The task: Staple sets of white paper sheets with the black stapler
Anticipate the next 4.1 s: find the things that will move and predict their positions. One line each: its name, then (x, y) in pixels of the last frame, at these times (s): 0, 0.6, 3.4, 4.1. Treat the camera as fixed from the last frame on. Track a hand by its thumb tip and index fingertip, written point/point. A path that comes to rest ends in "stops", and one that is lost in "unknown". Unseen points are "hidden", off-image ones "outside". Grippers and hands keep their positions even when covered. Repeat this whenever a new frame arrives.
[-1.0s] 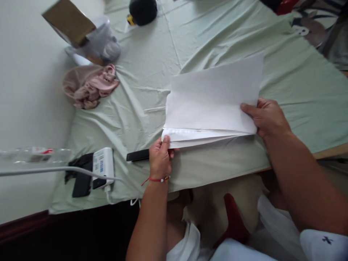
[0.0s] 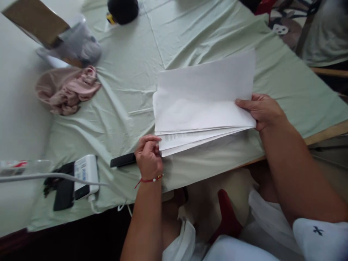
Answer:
stack of white paper sheets: (205, 102) (201, 108) (191, 115) (187, 111)
left hand: (156, 143)/(157, 142) (163, 137)/(156, 141) (164, 142)/(156, 135) (163, 139)/(154, 132)
right hand: (233, 103)/(235, 98) (228, 105)/(233, 100) (223, 125)/(226, 115) (224, 127)/(227, 113)

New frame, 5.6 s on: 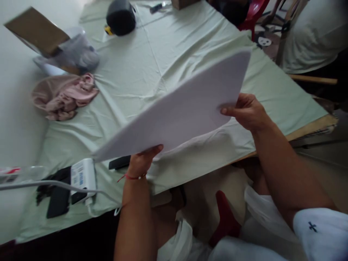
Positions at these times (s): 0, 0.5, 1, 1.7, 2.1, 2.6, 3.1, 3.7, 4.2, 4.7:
stack of white paper sheets: (186, 112) (187, 114) (190, 129) (178, 110) (177, 101) (186, 99) (190, 97) (189, 105) (188, 118) (180, 123)
left hand: (163, 145)/(154, 137) (160, 143)/(151, 137) (161, 143)/(157, 141) (158, 133)/(150, 132) (154, 133)/(150, 134) (158, 133)/(160, 144) (162, 132)/(161, 139) (161, 139)/(160, 138) (163, 154)/(162, 153) (105, 167)/(105, 163)
right hand: (217, 112)/(219, 103) (215, 121)/(219, 113) (216, 123)/(222, 118) (212, 112)/(217, 112) (214, 113)/(217, 108) (218, 106)/(223, 107) (216, 106)/(222, 106) (214, 112)/(219, 113) (213, 118)/(226, 126) (204, 126)/(214, 130)

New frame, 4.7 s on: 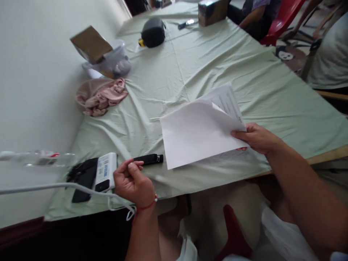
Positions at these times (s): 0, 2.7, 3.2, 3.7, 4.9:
stack of white paper sheets: (202, 130) (211, 119) (210, 124) (220, 115) (213, 109)
left hand: (132, 164)/(132, 160) (180, 143)/(181, 140) (185, 141)/(185, 146) (186, 140)/(182, 141) (179, 136)/(170, 144)
right hand: (227, 136)/(235, 141) (242, 124)/(245, 123) (237, 122)/(239, 125) (245, 114)/(239, 116) (242, 113)/(243, 111)

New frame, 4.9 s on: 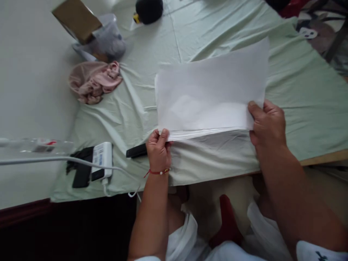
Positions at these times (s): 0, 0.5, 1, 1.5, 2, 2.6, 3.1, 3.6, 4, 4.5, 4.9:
stack of white paper sheets: (211, 96) (213, 98) (216, 95) (222, 96) (212, 107) (204, 115) (211, 123) (220, 121) (216, 112) (211, 106) (210, 118)
left hand: (172, 127)/(163, 135) (168, 125)/(163, 135) (169, 129)/(165, 137) (167, 129)/(173, 137) (177, 134)/(173, 128) (169, 130)/(157, 127) (181, 133)/(178, 133) (182, 138)/(176, 133) (182, 133)/(177, 131) (176, 125)/(174, 117) (182, 136)/(174, 128)
right hand: (246, 102)/(247, 100) (246, 104)/(248, 102) (248, 104)/(256, 104) (256, 101)/(260, 100) (248, 110)/(248, 105) (245, 118)/(256, 109) (243, 122)/(246, 118) (246, 120)/(255, 109) (244, 121)/(249, 109) (246, 115)/(255, 117) (245, 127)/(249, 118)

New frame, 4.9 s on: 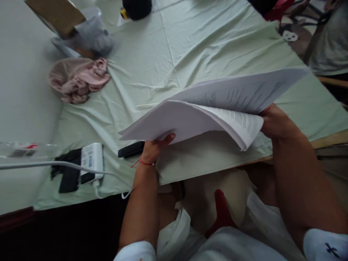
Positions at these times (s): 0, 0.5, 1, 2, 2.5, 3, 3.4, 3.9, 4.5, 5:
stack of white paper sheets: (201, 115) (204, 108) (205, 112) (214, 98) (209, 105) (200, 106) (186, 119) (181, 121) (181, 117) (203, 95)
left hand: (174, 134)/(166, 126) (172, 126)/(168, 122) (164, 123)/(166, 122) (170, 125)/(169, 137) (166, 132)/(169, 138) (137, 144)/(134, 143) (113, 147)/(115, 143) (133, 141)/(128, 132) (139, 141)/(132, 131) (135, 139)/(132, 133)
right hand: (233, 122)/(236, 114) (233, 106)/(240, 114) (232, 116)/(237, 117) (237, 105)/(245, 105) (232, 116)/(239, 115) (221, 117)/(227, 116) (206, 125)/(211, 126) (201, 125)/(205, 127) (200, 124)/(203, 126) (226, 110)/(232, 110)

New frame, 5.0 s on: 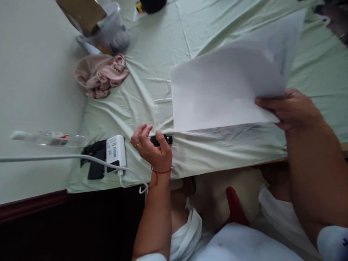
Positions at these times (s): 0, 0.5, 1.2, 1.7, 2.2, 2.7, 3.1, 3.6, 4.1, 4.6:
stack of white paper sheets: (228, 87) (234, 95) (240, 89) (238, 90) (240, 87) (242, 83) (242, 82) (230, 86) (228, 85) (245, 93)
left hand: (159, 131)/(155, 125) (199, 129)/(194, 128) (195, 118)/(191, 130) (191, 117)/(184, 123) (195, 118)/(188, 126) (194, 118)/(190, 121) (191, 117)/(188, 120) (187, 115)/(182, 113) (190, 120)/(180, 114) (196, 117)/(188, 117)
right hand: (253, 103)/(262, 102) (265, 104)/(268, 101) (272, 93)/(274, 93) (270, 95)/(273, 92) (273, 92)/(276, 88) (273, 90)/(278, 88) (272, 91)/(276, 88) (274, 101)/(277, 91) unknown

